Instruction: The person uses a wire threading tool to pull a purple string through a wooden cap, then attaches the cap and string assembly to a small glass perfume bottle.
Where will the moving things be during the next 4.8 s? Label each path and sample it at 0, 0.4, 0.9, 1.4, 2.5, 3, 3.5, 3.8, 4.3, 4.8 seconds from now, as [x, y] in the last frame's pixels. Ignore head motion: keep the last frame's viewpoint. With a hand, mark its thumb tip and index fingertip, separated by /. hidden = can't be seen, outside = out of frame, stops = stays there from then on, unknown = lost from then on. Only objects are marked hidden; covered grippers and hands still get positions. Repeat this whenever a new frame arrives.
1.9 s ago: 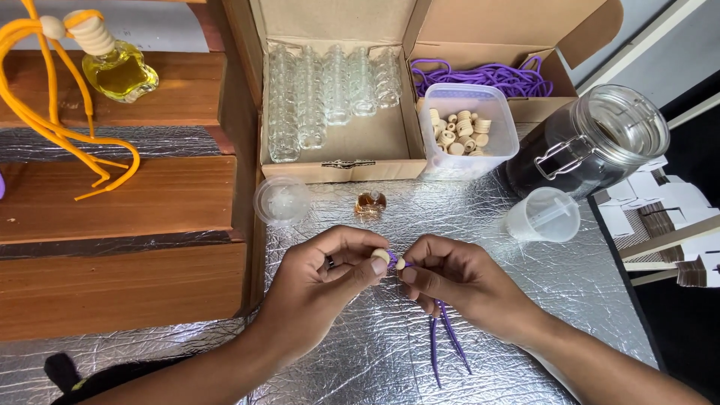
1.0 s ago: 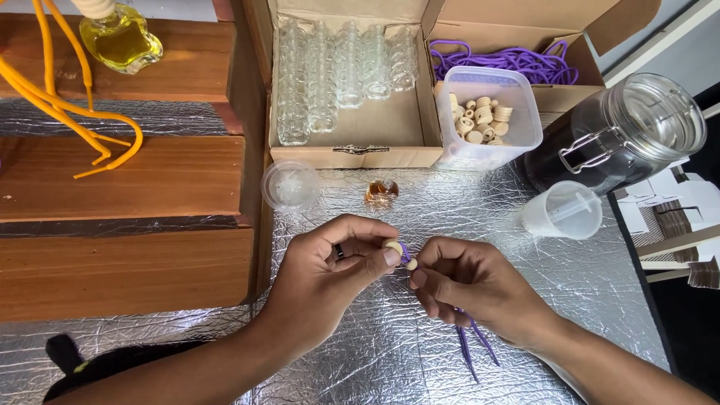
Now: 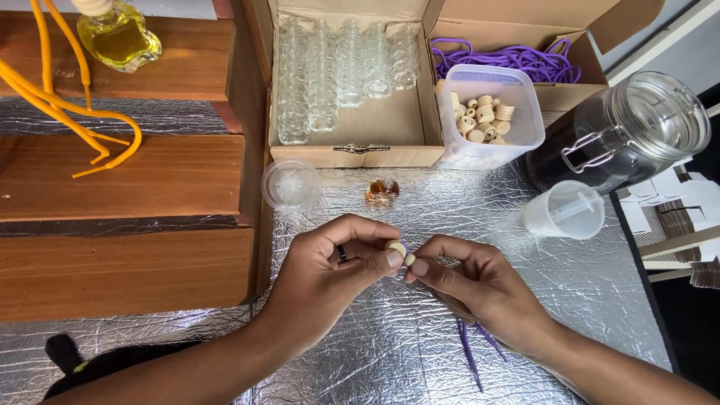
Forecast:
wooden bottle cap: [395, 250] [401, 236] [403, 247] [423, 249] [431, 275] [436, 274] [442, 282] [441, 280] [448, 279] [441, 290]
purple string with small bead: [466, 326] [456, 324] [419, 307] [373, 295] [362, 276] [374, 279] [378, 283] stops
left hand: [399, 260]/[403, 239] [401, 263]/[410, 241] [400, 262]/[409, 268] [395, 256]/[398, 267] [400, 274]/[398, 279] [406, 288]/[408, 286] [403, 294]/[404, 297] [408, 288]/[406, 296] [407, 287]/[404, 291] [402, 306]/[402, 304]
right hand: [418, 267]/[405, 279] [420, 264]/[402, 265] [424, 273]/[406, 221] [422, 270]/[419, 236] [411, 288]/[412, 266] [413, 285]/[415, 267] [417, 293]/[419, 278] [416, 291]/[419, 275] [424, 288]/[425, 276] [413, 297]/[423, 285]

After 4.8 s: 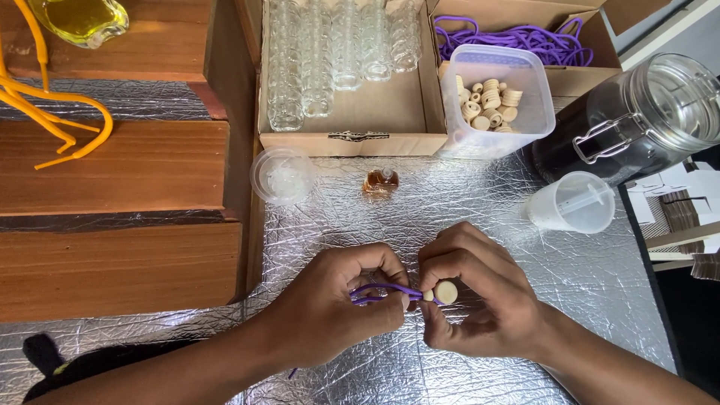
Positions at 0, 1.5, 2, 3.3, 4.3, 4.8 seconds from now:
wooden bottle cap: [446, 292] [448, 272] [427, 270] [422, 264] [442, 276] [427, 261]
purple string with small bead: [377, 289] [404, 284] [390, 285] [346, 277] [413, 281] [401, 273]
left hand: [404, 309]/[404, 307] [403, 274]/[402, 281] [394, 269]/[395, 272] [399, 267]/[403, 277] [412, 287]/[403, 298] [401, 272]/[406, 277]
right hand: [415, 299]/[426, 287] [426, 281]/[426, 262] [415, 299]/[407, 255] [416, 293]/[410, 249] [422, 292]/[416, 272] [426, 287]/[412, 251]

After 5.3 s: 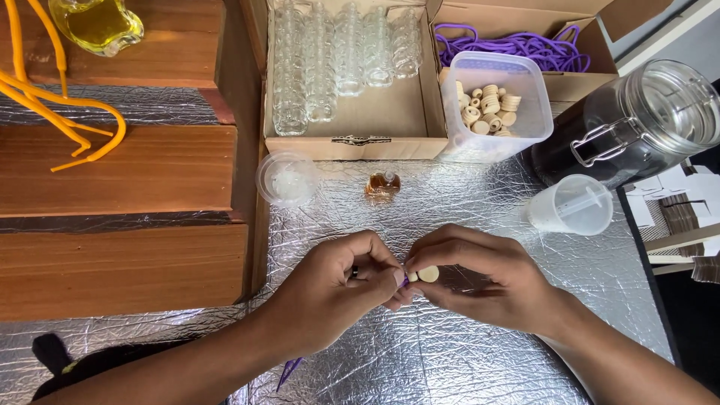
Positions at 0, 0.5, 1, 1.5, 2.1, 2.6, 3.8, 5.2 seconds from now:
wooden bottle cap: [428, 273] [436, 271] [446, 277] [427, 279] [429, 263] [420, 271] [469, 207] [447, 245]
purple string with small bead: [404, 282] [400, 274] [412, 280] [362, 290] [300, 372] [363, 283] [397, 237] [395, 285]
left hand: [404, 278]/[403, 285] [408, 287]/[411, 291] [408, 286]/[397, 293] [409, 292]/[402, 300] [406, 275]/[404, 286] [405, 283]/[392, 292] [384, 245]/[389, 262] [393, 282]/[403, 239]
right hand: [414, 295]/[407, 271] [418, 293]/[416, 266] [424, 293]/[424, 273] [413, 312]/[413, 254] [419, 289]/[410, 251] [420, 286]/[406, 255] [451, 228]/[450, 199] [438, 271]/[439, 232]

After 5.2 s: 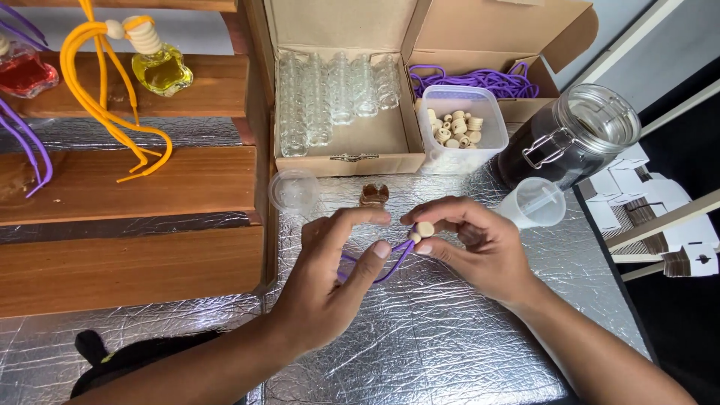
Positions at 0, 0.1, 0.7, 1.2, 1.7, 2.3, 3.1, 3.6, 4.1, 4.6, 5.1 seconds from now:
wooden bottle cap: [424, 230] [417, 235] [405, 246] [413, 254] [421, 257] [410, 251] [472, 181] [466, 184] [449, 180] [421, 210] [415, 214]
purple string with small bead: [385, 261] [395, 253] [354, 263] [363, 263] [368, 262] [359, 260] [398, 230] [402, 225] [398, 203] [377, 207] [375, 204]
small glass bottle of amber perfume: [375, 195] [375, 195] [375, 195] [375, 195] [375, 195] [375, 195] [375, 195] [375, 195] [381, 197] [404, 246] [398, 240]
left hand: [381, 250]/[388, 224] [388, 252]/[389, 247] [390, 259]/[388, 265] [394, 261]/[391, 269] [398, 262]/[403, 268] [392, 260]/[393, 262] [373, 236]/[387, 235] [367, 232]/[395, 218] [383, 225]/[398, 206] [403, 256]/[397, 253] [397, 243]/[402, 225]
right hand: [419, 252]/[417, 219] [414, 256]/[413, 224] [405, 266]/[397, 238] [395, 274]/[393, 251] [405, 276]/[403, 255] [397, 266]/[388, 240] [458, 191]/[467, 163] [453, 193]/[465, 162] [448, 193]/[445, 165] [425, 225]/[415, 194] [423, 228]/[420, 201]

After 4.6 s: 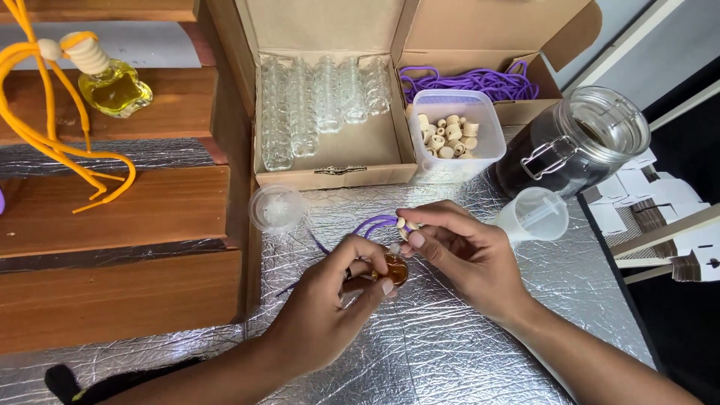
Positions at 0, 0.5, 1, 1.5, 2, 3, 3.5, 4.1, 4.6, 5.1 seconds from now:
wooden bottle cap: [409, 231] [403, 235] [402, 240] [401, 238] [400, 237] [398, 242] [397, 242] [397, 248] stops
purple string with small bead: [362, 227] [360, 225] [353, 229] [346, 231] [344, 230] [343, 229] [343, 226] [346, 230] stops
left hand: [389, 285]/[383, 279] [384, 268]/[391, 245] [368, 258]/[385, 250] [369, 260]/[394, 247] [384, 281]/[390, 254] [383, 277]/[392, 251] [365, 254]/[378, 252] [387, 289]/[382, 250] [392, 291]/[385, 249] [385, 284]/[388, 260]
right hand: [414, 246]/[403, 214] [413, 250]/[408, 221] [415, 251]/[406, 228] [412, 252]/[406, 229] [412, 252]/[407, 229] [410, 253]/[405, 234] [412, 254]/[405, 235] [409, 259]/[401, 239] [410, 263]/[402, 244] [408, 263]/[402, 245]

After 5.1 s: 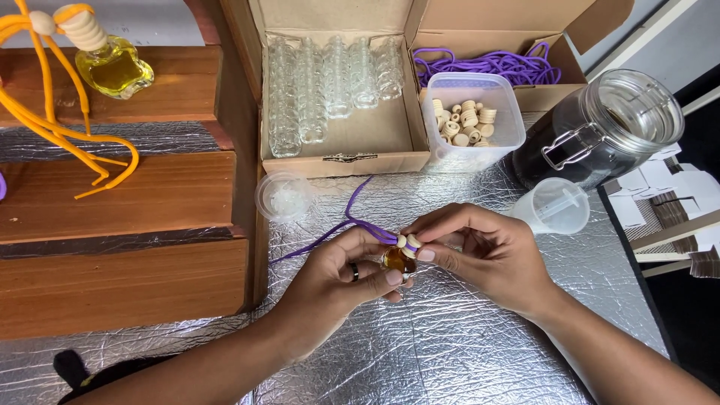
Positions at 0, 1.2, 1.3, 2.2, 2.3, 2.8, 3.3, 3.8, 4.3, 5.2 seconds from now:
left hand: [399, 279]/[401, 253] [399, 273]/[399, 254] [394, 266]/[399, 252] [397, 273]/[388, 264] [397, 275]/[386, 265] [397, 276]/[387, 266] [398, 279]/[389, 267] [396, 278]/[388, 264] [395, 274]/[387, 261] [390, 266]/[394, 235]
right hand: [424, 258]/[418, 239] [422, 255]/[407, 229] [424, 251]/[405, 227] [417, 261]/[405, 243] [416, 260]/[405, 242] [414, 266]/[409, 246] [413, 268]/[412, 250] [412, 269]/[411, 250] [415, 263]/[403, 238] [409, 268]/[402, 241]

